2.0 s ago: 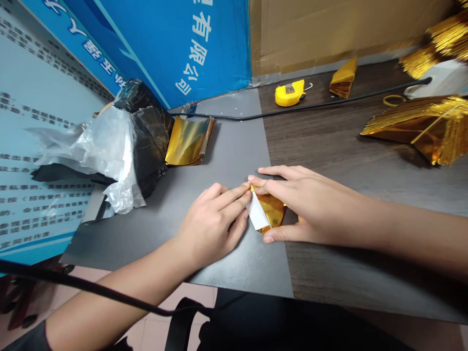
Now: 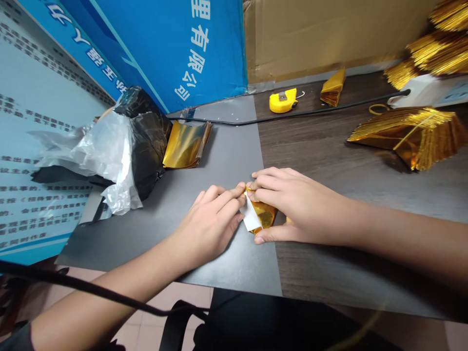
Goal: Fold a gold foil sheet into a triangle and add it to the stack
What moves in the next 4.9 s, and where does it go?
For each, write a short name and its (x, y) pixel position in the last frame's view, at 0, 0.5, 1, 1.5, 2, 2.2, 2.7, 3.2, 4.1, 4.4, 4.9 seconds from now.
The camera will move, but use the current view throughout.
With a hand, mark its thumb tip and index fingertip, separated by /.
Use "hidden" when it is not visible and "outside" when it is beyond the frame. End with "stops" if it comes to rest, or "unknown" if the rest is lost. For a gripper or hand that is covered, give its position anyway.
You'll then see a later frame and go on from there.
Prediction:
single folded gold foil sheet: (258, 212) (259, 209) (260, 200) (255, 198) (259, 250) (257, 275) (256, 273) (256, 274) (254, 268) (254, 266) (255, 263)
left hand: (240, 214)/(244, 203) (241, 212)/(246, 204) (238, 213)/(244, 201) (238, 218)/(243, 215) (245, 310)/(246, 273) (230, 296)/(237, 301) (232, 289)/(229, 289) (234, 289)/(234, 289) (230, 277)/(224, 285) (232, 275)/(225, 279) (233, 269)/(222, 280)
right hand: (253, 239)/(253, 207) (257, 237)/(252, 205) (273, 224)/(249, 185) (277, 205)/(281, 207) (308, 322)/(281, 264) (298, 311)/(283, 294) (289, 297)/(285, 300) (290, 301)/(286, 304) (281, 272)/(285, 274) (279, 268)/(286, 273) (276, 262)/(287, 268)

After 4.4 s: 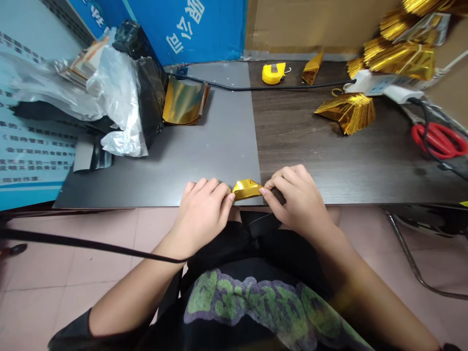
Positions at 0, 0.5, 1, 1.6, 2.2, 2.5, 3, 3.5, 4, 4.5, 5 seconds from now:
left hand: (232, 193)/(225, 200) (231, 193)/(222, 202) (230, 192)/(221, 204) (229, 192)/(221, 206) (231, 190)/(216, 207) (231, 190)/(213, 207) (232, 190)/(216, 208) (228, 191)/(213, 205) (233, 205)/(235, 189) stops
right hand: (262, 188)/(266, 192) (260, 186)/(266, 191) (260, 185)/(268, 191) (260, 185)/(269, 191) (263, 183)/(269, 189) (271, 181)/(278, 186) (244, 212)/(246, 184) (250, 210)/(241, 188) (249, 210)/(240, 188) (274, 209)/(272, 188) (272, 207)/(268, 190)

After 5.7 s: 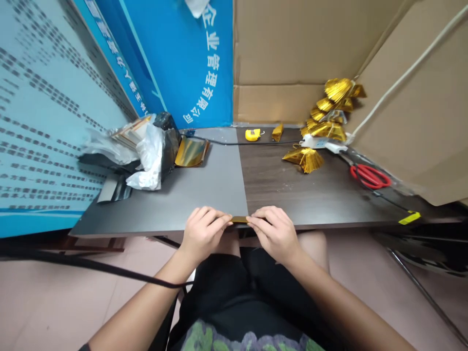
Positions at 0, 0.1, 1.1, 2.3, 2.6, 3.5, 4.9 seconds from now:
single folded gold foil sheet: (239, 219) (242, 204) (265, 159) hidden hidden hidden (259, 160)
fanned stack of gold foil triangles: (305, 159) (305, 159) (299, 154) (263, 150) (261, 150) (259, 153) (267, 137)
left hand: (228, 217)/(232, 217) (233, 203)/(235, 204) (268, 161)/(260, 164) (253, 155)/(251, 155) (254, 158)/(251, 161) (253, 157)/(248, 159) (258, 161)/(257, 163)
right hand: (253, 218)/(247, 217) (256, 206)/(249, 204) (288, 161)/(300, 144) (262, 159)/(254, 141) (263, 158)/(255, 141) (258, 161)/(252, 143) (265, 145)/(270, 129)

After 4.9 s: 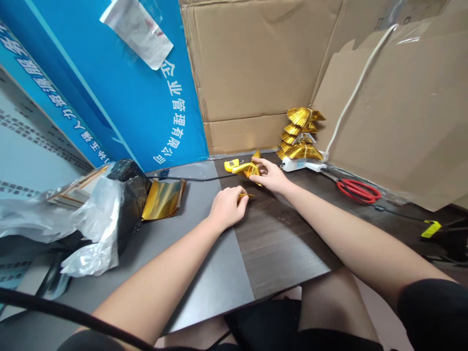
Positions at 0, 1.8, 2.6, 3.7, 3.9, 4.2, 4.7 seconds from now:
single folded gold foil sheet: (246, 196) hidden hidden (220, 200) stops
fanned stack of gold foil triangles: (249, 170) (240, 183) (252, 192) (250, 170) (242, 180) (240, 185) (238, 183)
yellow rubber band: hidden (250, 185) (254, 193) hidden hidden (192, 190) (192, 190)
left hand: (245, 198)/(244, 199) (248, 194)/(255, 191) (269, 211)/(258, 173) (205, 179)/(201, 181) (208, 177)/(206, 174) (240, 201)/(235, 164) (236, 194)/(233, 161)
right hand: (249, 178)/(249, 160) (249, 190)/(238, 173) (248, 197)/(234, 177) (251, 179)/(246, 158) (249, 186)/(239, 165) (243, 192)/(236, 162) (247, 186)/(241, 170)

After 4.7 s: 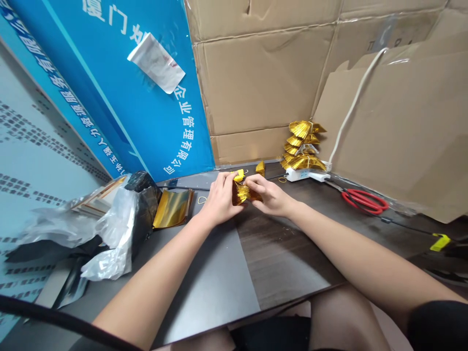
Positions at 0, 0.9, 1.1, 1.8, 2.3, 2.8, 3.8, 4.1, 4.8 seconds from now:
fanned stack of gold foil triangles: (244, 193) (235, 193) (235, 194) (237, 197) (236, 197) (235, 200) (249, 196) (258, 204) (256, 207)
left hand: (242, 203)/(239, 172) (235, 187)/(233, 177) (234, 188)/(233, 180) (234, 183)/(239, 180) (232, 184)/(234, 177) (234, 183)/(235, 182) (247, 205)/(242, 197) (255, 212)/(251, 203) (262, 218)/(254, 197)
right hand: (252, 196)/(246, 182) (249, 197)/(230, 197) (250, 196)/(231, 195) (250, 194)/(232, 193) (251, 196)/(231, 196) (252, 196)/(234, 192) (252, 203)/(239, 176) (261, 212)/(241, 185) (258, 214)/(253, 208)

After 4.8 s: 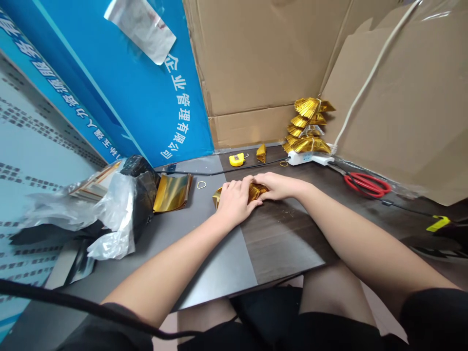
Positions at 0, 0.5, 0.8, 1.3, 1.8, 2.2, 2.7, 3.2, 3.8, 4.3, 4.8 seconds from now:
single folded gold foil sheet: (217, 196) (217, 196) (224, 194) (228, 194) (229, 198) (229, 199) (231, 199) (229, 199) stops
fanned stack of gold foil triangles: (255, 191) (255, 182) (253, 184) (249, 205) (249, 209) (247, 214) (247, 212) (248, 215) (252, 216) (252, 212) (248, 215)
left hand: (260, 202)/(253, 180) (215, 172)/(213, 178) (226, 202)/(214, 202) (222, 199)/(220, 200) (222, 199)/(222, 201) (222, 200)/(222, 201) (222, 198)/(220, 199) (219, 199)/(221, 197) (219, 199)/(220, 199) (218, 199)/(219, 198) (220, 202)/(213, 205)
right hand: (257, 198)/(252, 192) (259, 187)/(255, 180) (257, 190)/(251, 183) (255, 209)/(239, 198) (255, 214)/(239, 202) (253, 219)/(240, 210) (252, 218)/(239, 207) (255, 220)/(240, 209) (259, 221)/(238, 204) (258, 218)/(237, 198) (256, 222)/(239, 208)

